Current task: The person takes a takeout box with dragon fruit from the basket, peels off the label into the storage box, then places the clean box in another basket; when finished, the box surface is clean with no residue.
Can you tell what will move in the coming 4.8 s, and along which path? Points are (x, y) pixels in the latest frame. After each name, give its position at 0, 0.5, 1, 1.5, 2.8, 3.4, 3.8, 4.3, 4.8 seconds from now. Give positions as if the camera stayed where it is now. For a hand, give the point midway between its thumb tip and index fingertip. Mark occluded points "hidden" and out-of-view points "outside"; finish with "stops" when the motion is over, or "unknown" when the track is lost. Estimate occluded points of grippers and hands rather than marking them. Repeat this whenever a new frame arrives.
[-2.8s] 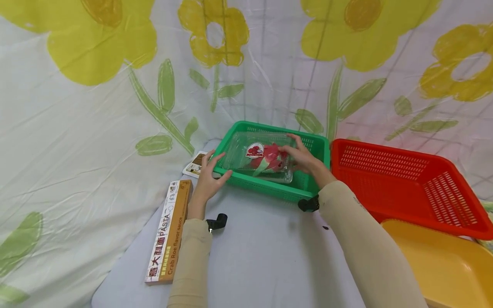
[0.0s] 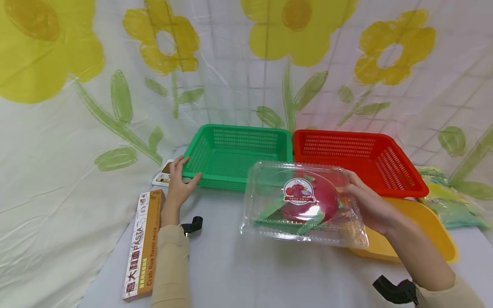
clear plastic takeout box with dragon fruit: (303, 204) (303, 225) (296, 232) (291, 232) (289, 228) stops
round red and white fruit label: (298, 192) (299, 215) (291, 224) (286, 223) stops
right hand: (332, 180) (332, 201) (323, 210) (317, 210) (316, 206) (316, 204) (318, 204) (317, 202) (304, 206)

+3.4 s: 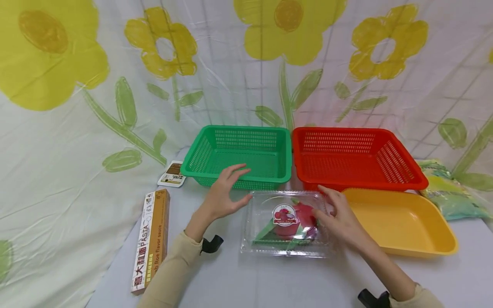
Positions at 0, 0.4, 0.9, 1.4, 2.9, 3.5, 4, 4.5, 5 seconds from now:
round red and white fruit label: (284, 216) (284, 216) (284, 216) (284, 216) (283, 215) (294, 206) (310, 200) (329, 196) (345, 197)
left hand: (247, 183) (268, 203) (274, 213) (275, 216) stops
right hand: (314, 200) (315, 199) (314, 197) (301, 201) (286, 208) (299, 202) (316, 196) (335, 192) (353, 192)

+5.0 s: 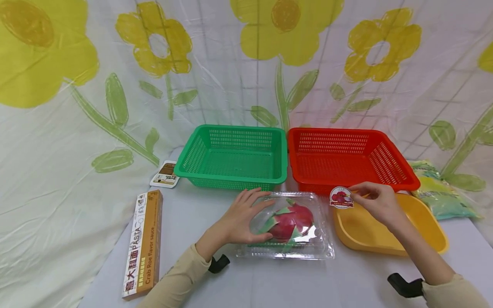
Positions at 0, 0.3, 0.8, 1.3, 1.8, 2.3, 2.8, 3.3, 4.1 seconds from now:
round red and white fruit label: (340, 198) (349, 198) (362, 206) (362, 215) stops
right hand: (348, 192) (356, 193) (368, 201) (368, 209) (369, 213) (370, 207) (367, 201) (350, 200) (325, 205)

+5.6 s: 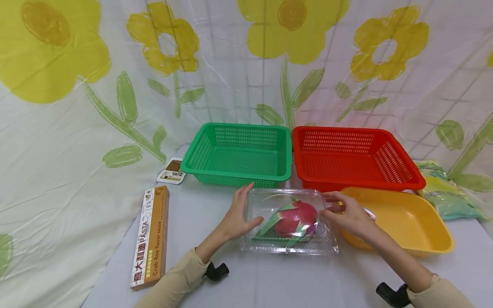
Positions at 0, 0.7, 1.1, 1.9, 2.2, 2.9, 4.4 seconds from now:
clear plastic takeout box with dragon fruit: (288, 221) (288, 221) (288, 220) (293, 220) (294, 219) (287, 225) (322, 152)
left hand: (255, 200) (249, 205) (249, 209) (251, 207) (250, 200) (249, 201) (272, 130)
right hand: (318, 205) (342, 186) (355, 183) (369, 185) (369, 186) stops

